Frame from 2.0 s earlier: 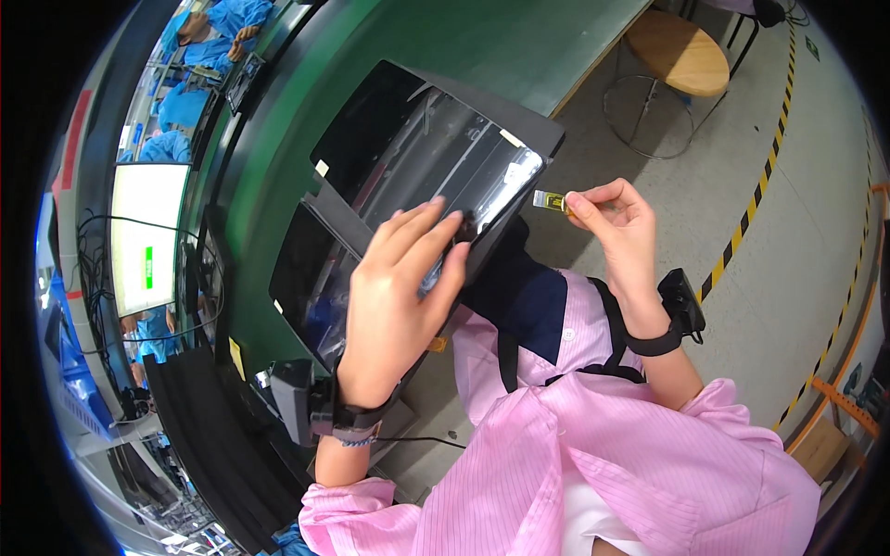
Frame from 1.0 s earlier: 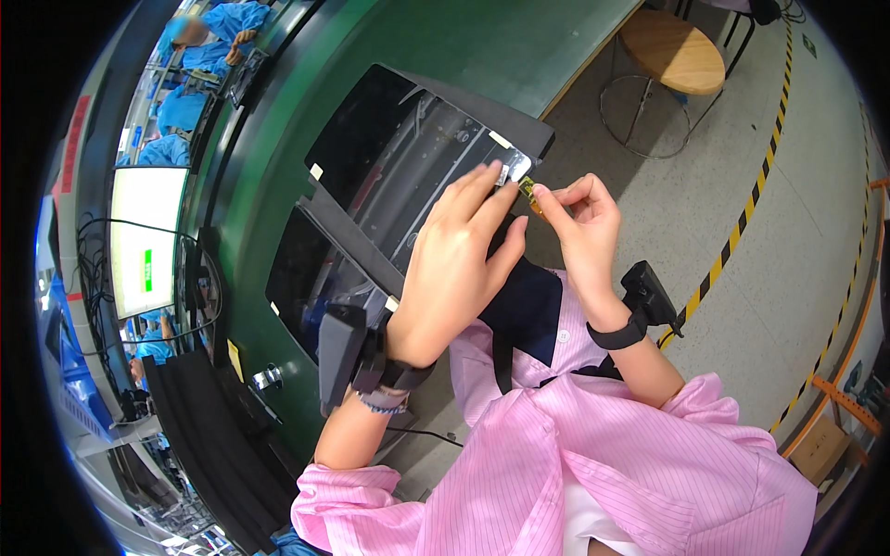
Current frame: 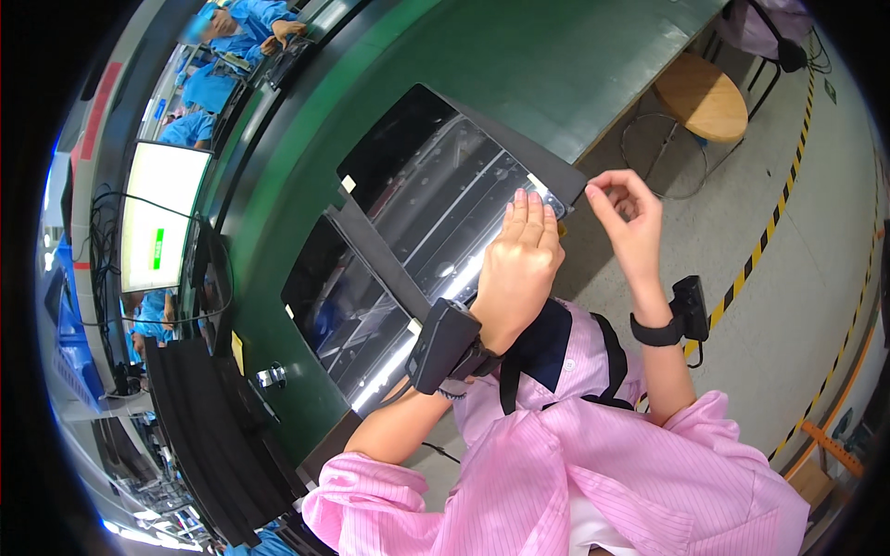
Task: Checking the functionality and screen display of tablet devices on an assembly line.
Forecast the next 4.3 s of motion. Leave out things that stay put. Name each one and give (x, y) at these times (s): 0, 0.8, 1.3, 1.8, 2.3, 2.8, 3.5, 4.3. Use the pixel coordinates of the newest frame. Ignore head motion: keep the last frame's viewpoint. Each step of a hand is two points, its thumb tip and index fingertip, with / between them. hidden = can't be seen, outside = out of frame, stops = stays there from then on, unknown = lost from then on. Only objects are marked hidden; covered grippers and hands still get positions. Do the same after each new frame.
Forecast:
black tablet with white label: (448, 192) (478, 195) (480, 200) (440, 202) stops
black tablet: (350, 313) (355, 322) (371, 320) (331, 313) stops
black foam tray: (382, 261) (402, 269) (417, 268) (373, 269) stops
left hand: (546, 236)/(547, 207) (328, 261)/(318, 220) (350, 267)/(344, 222) (319, 387)/(311, 357) (359, 430)/(376, 402) (291, 376)/(296, 350) (345, 437)/(355, 404) (315, 398)/(330, 361)
right hand: (587, 188)/(591, 182) (453, 123)/(448, 88) (455, 123)/(455, 89) (515, 173)/(506, 177) (515, 232)/(515, 236) (486, 146)/(475, 148) (485, 273)/(471, 261) (549, 124)/(535, 111)

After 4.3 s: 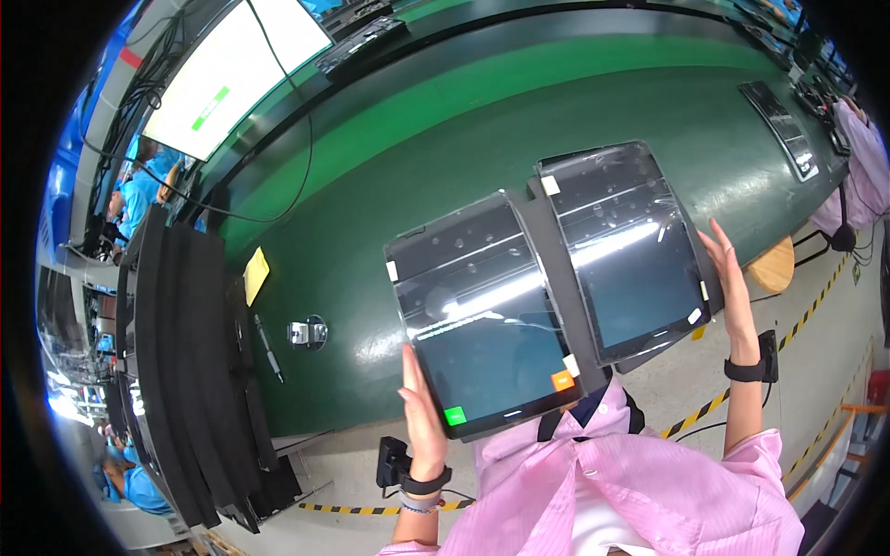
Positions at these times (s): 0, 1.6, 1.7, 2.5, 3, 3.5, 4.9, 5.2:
left hand: (396, 389)/(406, 344) (483, 392)/(450, 344) (556, 397)/(543, 352) (676, 325)/(689, 293) (675, 324)/(689, 297) (677, 324)/(684, 300) unknown
right hand: (733, 247)/(709, 220) (714, 320)/(716, 297) (713, 323)/(717, 299) (699, 316)/(704, 301) (692, 323)/(702, 300) (693, 321)/(702, 299) (646, 348)/(646, 336) (643, 347)/(643, 332)

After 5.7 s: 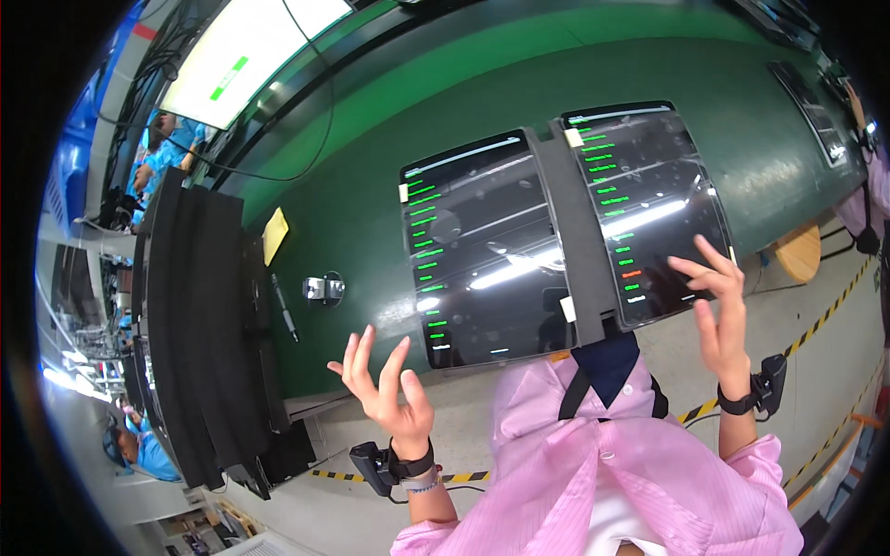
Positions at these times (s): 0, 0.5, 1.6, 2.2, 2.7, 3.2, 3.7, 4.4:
left hand: (404, 372)/(403, 341) (379, 314)/(378, 283) (373, 273)/(377, 248) (426, 225)/(445, 227) (461, 280)/(477, 288) (491, 302)/(498, 303) (527, 361)/(537, 331) (471, 324)/(487, 285)
right hand: (697, 300)/(695, 285) (757, 229)/(757, 204) (659, 134)/(646, 113) (687, 191)/(682, 193) (706, 207)/(693, 209) (725, 260)/(724, 203) (720, 274)/(726, 208) (712, 233)/(704, 214)

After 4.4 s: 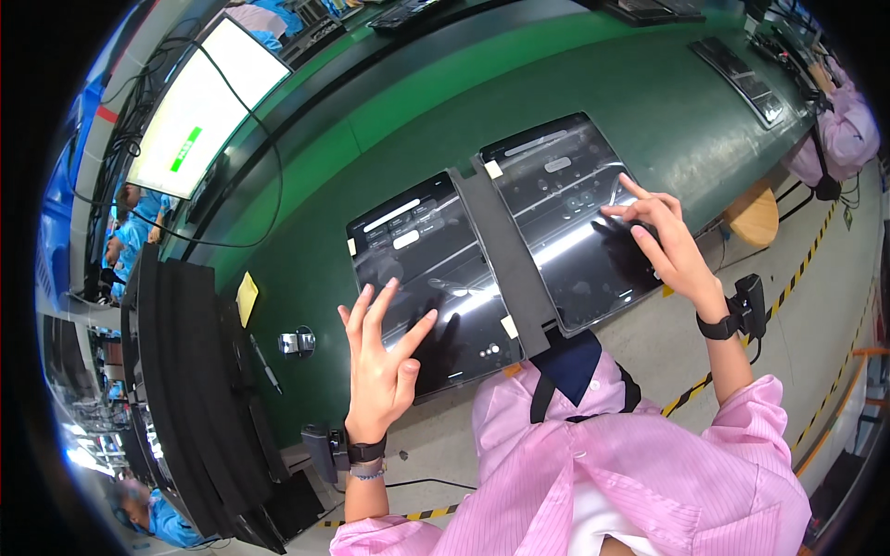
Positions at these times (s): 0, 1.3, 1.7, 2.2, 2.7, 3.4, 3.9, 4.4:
black tablet with white label: (577, 222) (577, 222) (577, 222) (577, 222) (580, 213) (585, 219) (565, 187) (415, 69)
black tablet: (431, 281) (431, 281) (431, 281) (431, 281) (431, 281) (416, 262) (406, 250) (314, 134)
black foam tray: (506, 257) (506, 257) (506, 257) (506, 257) (506, 257) (506, 257) (488, 216) (358, 81)
yellow test card strip: (667, 289) (667, 289) (667, 289) (666, 288) (660, 330) (544, 367) (720, 222) (674, 175)
yellow test card strip: (512, 370) (512, 370) (512, 370) hidden hidden (514, 373) (720, 223) (673, 167)
left hand: (420, 356)/(435, 320) (444, 295)/(452, 273) (444, 302)/(454, 275) (586, 313)/(594, 259) (607, 297)/(604, 253) unknown
right hand: (641, 229)/(630, 214) (649, 214)/(639, 205) (645, 215)/(634, 203) (694, 277)/(679, 280) (665, 325)/(658, 340) (516, 372)/(517, 384) (728, 219)/(706, 231) (684, 180)/(670, 189)

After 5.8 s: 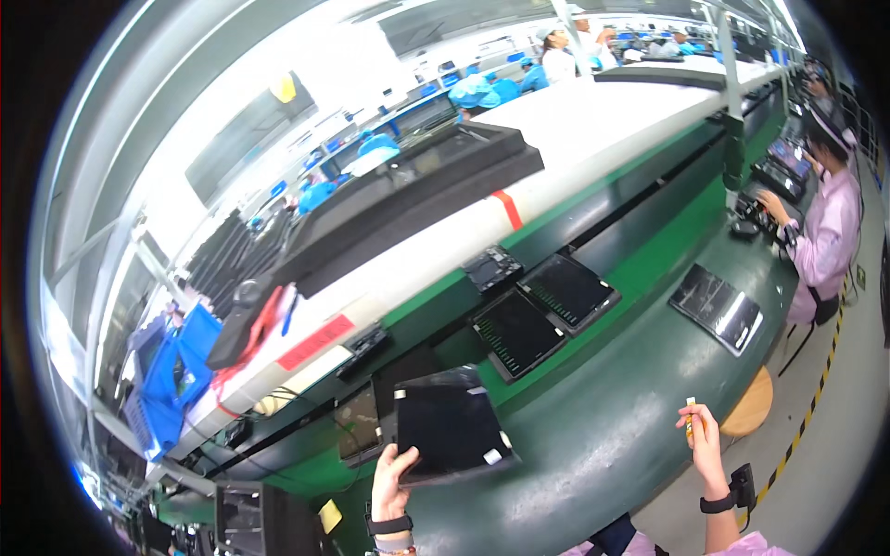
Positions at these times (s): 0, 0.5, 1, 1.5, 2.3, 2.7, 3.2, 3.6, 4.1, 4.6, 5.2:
black tablet with white label: (448, 424) (355, 237) (335, 203) (353, 214) (353, 214) (353, 214) hidden hidden hidden hidden hidden
yellow test card strip: (690, 421) (670, 379) (664, 406) (634, 322) hidden hidden (661, 496) outside outside outside (635, 554)
yellow test card strip: (690, 417) (670, 380) (665, 407) (634, 323) hidden hidden (660, 496) outside outside outside outside
black foam tray: (545, 313) (545, 313) (545, 313) (545, 313) (512, 373) (526, 446) (534, 506) stops
black tablet with green test menu: (517, 332) (517, 332) (517, 332) (517, 332) (482, 392) (491, 469) (496, 522) stops
black tablet with green test menu: (569, 289) (569, 289) (569, 289) (569, 289) (543, 350) (561, 423) (575, 485) stops
left hand: (413, 448)/(409, 442) (277, 326)/(276, 289) (297, 218)/(301, 223) (361, 335)/(369, 328) (444, 415)/(449, 426) (455, 510)/(461, 514) outside outside outside/(525, 549) outside/(530, 548) outside/(530, 550)
right hand: (693, 413)/(681, 412) (671, 374)/(657, 378) (668, 399)/(656, 403) (638, 318)/(630, 317) (598, 336)/(597, 323) (637, 428)/(646, 414) (673, 490)/(665, 487) outside outside (558, 553)/(556, 555) (649, 531)/(645, 533)

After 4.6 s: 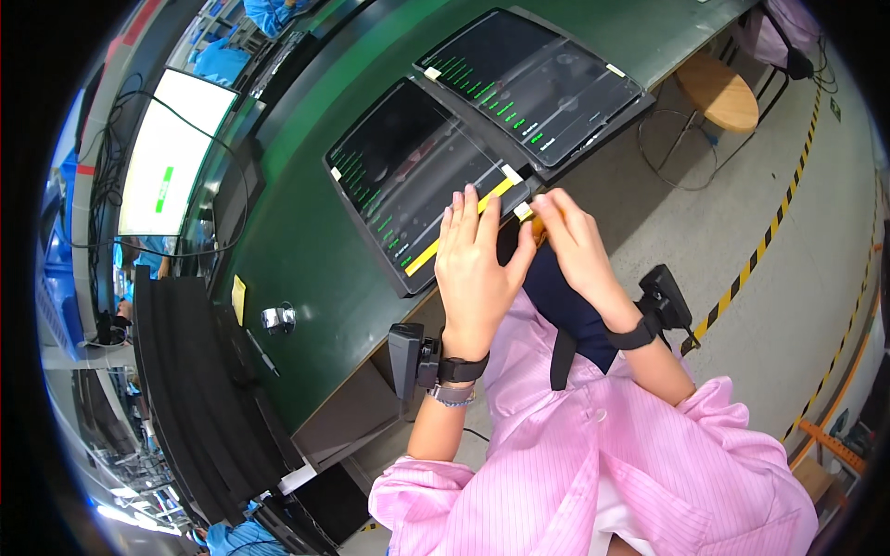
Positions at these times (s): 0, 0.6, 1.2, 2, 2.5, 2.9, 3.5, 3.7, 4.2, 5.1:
yellow test card strip: (621, 208) (680, 184) (650, 106) (637, 104) (638, 102) (638, 102) (638, 102) (638, 102) (638, 102) hidden
left hand: (520, 225)/(489, 193) (500, 210)/(490, 190) (629, 120)/(616, 93) (631, 122)/(616, 96) (629, 122)/(620, 101) (622, 117)/(614, 99) (636, 190)/(624, 146) (541, 287)/(541, 252) (381, 276)/(380, 253) (375, 288)/(389, 262)
right hand: (543, 200)/(541, 216) (681, 156)/(673, 167) (647, 110)/(650, 120) (635, 108)/(638, 118) (670, 80)/(653, 84) (616, 63)/(600, 59) (586, 111)/(562, 104) (563, 132)/(542, 127) (634, 61)/(616, 60) (635, 55)/(620, 56)

